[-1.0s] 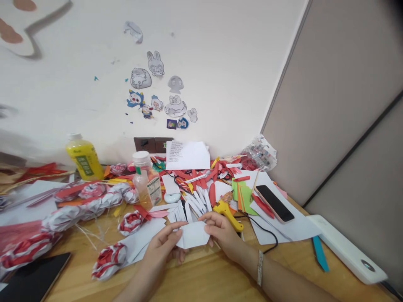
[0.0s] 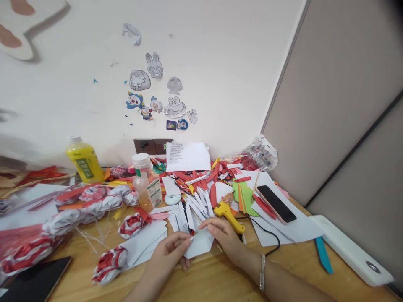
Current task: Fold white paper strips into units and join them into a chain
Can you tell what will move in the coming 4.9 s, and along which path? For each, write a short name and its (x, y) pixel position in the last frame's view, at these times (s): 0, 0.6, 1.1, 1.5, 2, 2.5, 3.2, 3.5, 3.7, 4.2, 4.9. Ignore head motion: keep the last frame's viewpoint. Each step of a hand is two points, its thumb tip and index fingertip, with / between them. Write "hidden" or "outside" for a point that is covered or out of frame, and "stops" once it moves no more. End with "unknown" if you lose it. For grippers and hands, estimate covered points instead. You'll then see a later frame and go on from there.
white folded paper strip: (199, 243) (196, 241) (197, 249) (197, 253) (196, 252) (195, 253) (196, 260) (195, 264) (194, 266) (192, 268) (189, 244)
left hand: (193, 238)/(193, 243) (192, 235)/(192, 241) (194, 240)/(194, 246) (196, 242)/(193, 250) (197, 242)/(194, 251) (197, 242)/(194, 249) (196, 247)/(196, 256) (198, 249)/(198, 258) (197, 249)/(196, 259) (197, 246)/(194, 258) (188, 232)/(183, 240)
right hand: (207, 227)/(200, 231) (202, 234)/(198, 234) (198, 240)/(196, 242) (198, 241)/(196, 245) (200, 235)/(197, 242) (201, 238)/(196, 239) (206, 244)/(194, 242) (205, 247)/(192, 244) (203, 248)/(192, 246) (197, 248)/(192, 239) (198, 242)/(195, 226)

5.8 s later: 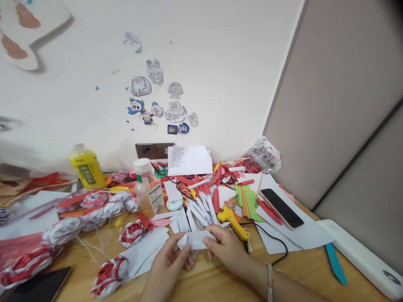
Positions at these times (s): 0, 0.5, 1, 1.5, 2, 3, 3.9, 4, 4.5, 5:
white folded paper strip: (196, 241) (196, 243) (195, 243) (195, 244) (195, 250) (197, 252) stops
left hand: (192, 244)/(192, 238) (192, 241)/(194, 242) (189, 241)/(192, 235) (188, 242)/(191, 239) (191, 240)/(190, 248) (199, 247)/(196, 253) (198, 246)/(195, 252) (197, 246)/(196, 252) (199, 250)/(198, 256) (197, 246)/(195, 257)
right hand: (203, 239)/(202, 244) (203, 239)/(201, 241) (202, 240)/(199, 241) (203, 238)/(198, 235) (203, 243)/(197, 246) (201, 245)/(196, 246) (201, 246)/(195, 245) (202, 247)/(195, 245) (200, 249)/(198, 254) (202, 248)/(197, 254)

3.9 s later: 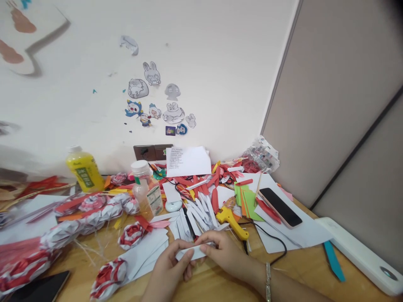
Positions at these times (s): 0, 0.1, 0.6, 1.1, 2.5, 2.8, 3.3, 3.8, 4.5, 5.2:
white folded paper strip: (195, 253) (195, 253) (197, 256) (196, 255) (192, 248) (192, 247) (193, 246) (189, 249) stops
left hand: (197, 247)/(195, 253) (196, 247)/(195, 253) (198, 250)/(197, 257) (196, 247)/(194, 257) (192, 244)/(192, 244) (190, 247)/(190, 246) (191, 243)/(191, 246) (183, 236)/(188, 243) (183, 237)/(185, 238) (185, 237)/(188, 243)
right hand: (201, 247)/(194, 246) (201, 247)/(195, 246) (199, 250)/(197, 255) (201, 248)/(197, 255) (201, 247)/(196, 244) (202, 247)/(193, 245) (202, 250)/(195, 249) (198, 252)/(199, 261) (199, 251)/(207, 266) (199, 251)/(209, 262)

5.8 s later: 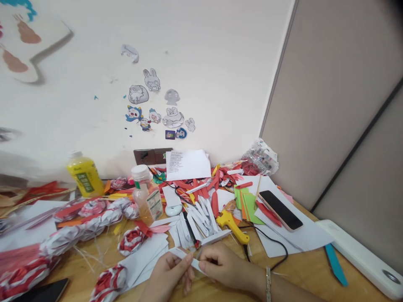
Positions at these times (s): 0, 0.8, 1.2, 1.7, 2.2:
white folded paper strip: (191, 261) (187, 258) (187, 259) (187, 257) (191, 245)
left hand: (195, 254)/(194, 277) (183, 242)/(193, 258) (181, 239)/(192, 259) (183, 240)/(193, 262) (171, 237)/(189, 252)
right hand: (202, 265)/(212, 273) (201, 267)/(209, 274) (203, 269)/(207, 276) (203, 267)/(210, 279) (204, 254)/(214, 266)

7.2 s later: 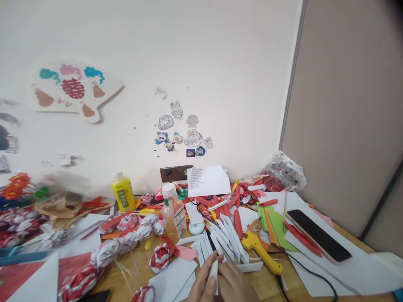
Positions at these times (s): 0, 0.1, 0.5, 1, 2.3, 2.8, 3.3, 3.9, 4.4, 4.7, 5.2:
white folded paper strip: (214, 273) (213, 273) outside (215, 300) (220, 284) (220, 285) (221, 287) (218, 299) (219, 298) (220, 301) (218, 296)
right hand: (218, 281)/(210, 282) (220, 283)/(210, 282) (214, 297)/(215, 288) (225, 275)/(224, 282) (226, 269)/(225, 269) (221, 271)/(222, 274) (220, 270)/(224, 278) (223, 269)/(225, 276) (222, 268)/(227, 276) (222, 267)/(228, 275) (270, 218)/(272, 210)

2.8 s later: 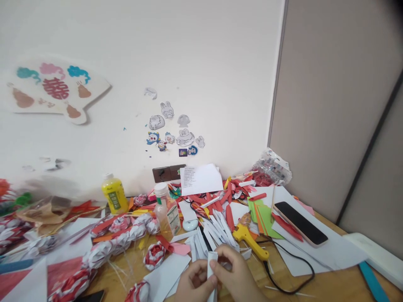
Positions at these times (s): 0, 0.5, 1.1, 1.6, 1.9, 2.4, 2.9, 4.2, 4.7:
white folded paper strip: (212, 275) (213, 277) (210, 288) (211, 287) (212, 289) (210, 286) (211, 286) hidden hidden
right hand: (213, 263)/(214, 265) (212, 262)/(216, 269) (215, 260)/(217, 266) (214, 260)/(218, 267) (214, 259)/(220, 265) (259, 211)/(261, 204) (283, 211)/(290, 208) (283, 212)/(291, 199) (283, 212)/(289, 206)

